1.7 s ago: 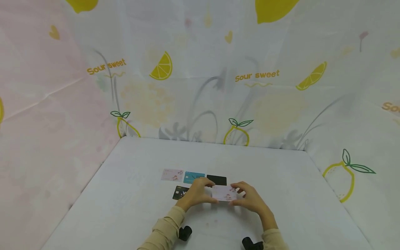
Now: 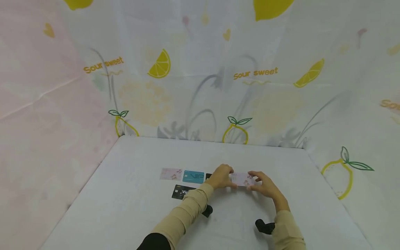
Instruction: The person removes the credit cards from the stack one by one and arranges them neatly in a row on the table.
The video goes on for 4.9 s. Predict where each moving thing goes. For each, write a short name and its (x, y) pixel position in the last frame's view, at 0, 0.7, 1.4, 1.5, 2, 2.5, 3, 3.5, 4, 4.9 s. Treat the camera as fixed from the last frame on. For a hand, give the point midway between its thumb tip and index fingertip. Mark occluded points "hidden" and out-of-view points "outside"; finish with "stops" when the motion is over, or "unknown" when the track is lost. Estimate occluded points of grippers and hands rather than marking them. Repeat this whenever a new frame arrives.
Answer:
left hand: (232, 181) (228, 182) (227, 183) (227, 182) (227, 182) (224, 178) (203, 185) (183, 191) (179, 193) (178, 195)
right hand: (245, 181) (241, 184) (240, 184) (240, 184) (241, 184) (243, 182) (245, 182) (214, 185) (189, 193) (185, 195)

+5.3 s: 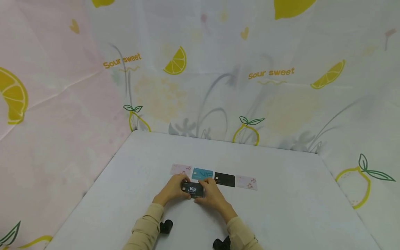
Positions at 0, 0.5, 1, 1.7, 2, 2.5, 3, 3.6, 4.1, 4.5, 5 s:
black VIP card: (193, 189) (193, 188) (196, 191) (207, 192) (212, 193) (221, 193) (230, 193) (241, 193) (247, 193) (255, 192) (263, 194)
left hand: (187, 191) (186, 191) (188, 194) (197, 195) (202, 195) (210, 195) (218, 195) (229, 194) (236, 195) (243, 194) (251, 197)
right hand: (193, 192) (193, 192) (196, 193) (208, 195) (214, 195) (222, 195) (231, 195) (241, 194) (248, 195) (255, 194) (264, 196)

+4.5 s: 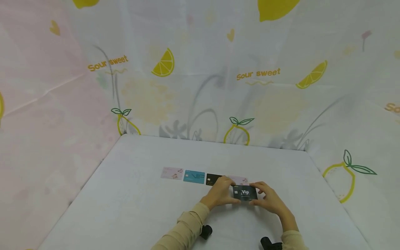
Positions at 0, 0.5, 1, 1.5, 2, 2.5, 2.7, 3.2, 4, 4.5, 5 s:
black VIP card: (245, 192) (253, 195) (262, 191) (261, 186) stops
left hand: (235, 195) (243, 196) (251, 192) (250, 187) (249, 183) (247, 185) (247, 186) (244, 184) stops
right hand: (246, 194) (255, 195) (265, 194) (264, 189) (262, 185) (260, 186) (260, 186) (261, 186) stops

